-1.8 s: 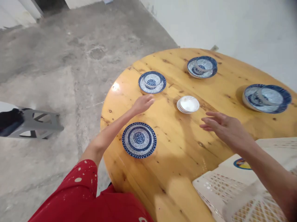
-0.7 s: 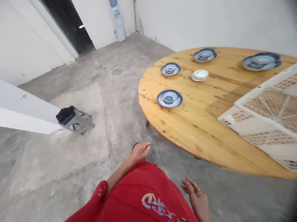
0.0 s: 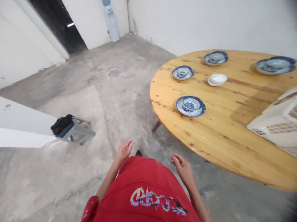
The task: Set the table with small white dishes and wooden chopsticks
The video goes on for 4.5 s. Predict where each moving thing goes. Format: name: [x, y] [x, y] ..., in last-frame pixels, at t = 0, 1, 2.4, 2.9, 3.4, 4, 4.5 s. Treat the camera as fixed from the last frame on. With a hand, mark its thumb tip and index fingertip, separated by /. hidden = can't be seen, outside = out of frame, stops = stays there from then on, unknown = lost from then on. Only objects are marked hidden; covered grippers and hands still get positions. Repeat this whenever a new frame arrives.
small white dish: [219, 78] [219, 78] [219, 78] [222, 76] [221, 92] [219, 115] [220, 114]
left hand: [131, 144]/[133, 142] [134, 107]/[136, 109] [141, 79]/[139, 84] [144, 80]/[141, 85] [145, 83]/[142, 88] [149, 83]/[145, 87] [149, 84]/[144, 89]
right hand: [174, 157]/[172, 155] [199, 102]/[198, 106] [219, 81]/[217, 81] [222, 81]/[219, 81] unknown

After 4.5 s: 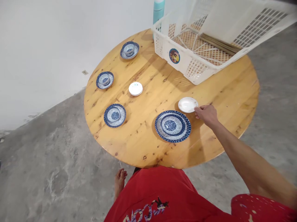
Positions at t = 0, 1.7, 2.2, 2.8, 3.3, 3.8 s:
small white dish: [135, 88] [135, 88] [135, 88] [140, 90] [135, 121] [134, 126]
left hand: [124, 168]/[125, 170] [126, 171]/[127, 172] [123, 175]/[126, 175] [125, 176]/[128, 176] [126, 172]/[129, 170] [123, 177]/[126, 175]
right hand: [196, 110]/[195, 113] [193, 99]/[193, 103] [145, 90]/[147, 94] [146, 90]/[149, 91] [143, 120]/[146, 123] [141, 126]/[143, 129]

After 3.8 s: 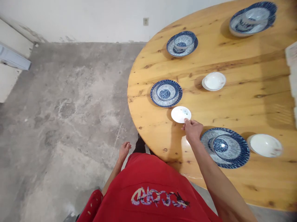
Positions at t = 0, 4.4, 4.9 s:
small white dish: [215, 81] [214, 79] [204, 78]
left hand: [129, 143]/[131, 143] [149, 76]/[150, 80] [159, 69]/[161, 73]
right hand: [184, 119]/[184, 124] [207, 88]/[207, 89] [198, 85]/[196, 84]

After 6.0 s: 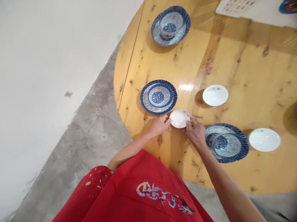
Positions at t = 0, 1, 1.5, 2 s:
small white dish: [215, 95] [215, 95] [212, 95] [172, 63]
left hand: [170, 120]/[170, 123] [203, 105]/[201, 104] [205, 93]/[209, 91] [160, 65]/[162, 62]

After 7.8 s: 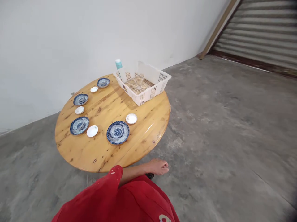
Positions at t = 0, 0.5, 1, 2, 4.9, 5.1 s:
left hand: [167, 170]/[167, 171] [168, 144]/[168, 144] [173, 117]/[174, 119] [157, 113]/[158, 115] [156, 103]/[158, 105] [158, 95]/[163, 99]

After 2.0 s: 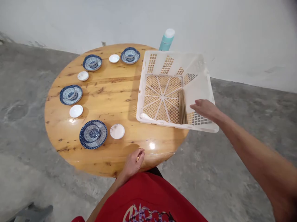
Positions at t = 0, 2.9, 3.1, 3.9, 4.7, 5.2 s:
bunch of wooden chopsticks: [182, 107] hidden [159, 127] [146, 140] [93, 152] [72, 164]
left hand: [143, 154]/[145, 152] [150, 145]/[153, 145] [152, 154]/[160, 156] [147, 168]/[142, 169] [107, 172]/[109, 175] [81, 185]/[85, 187]

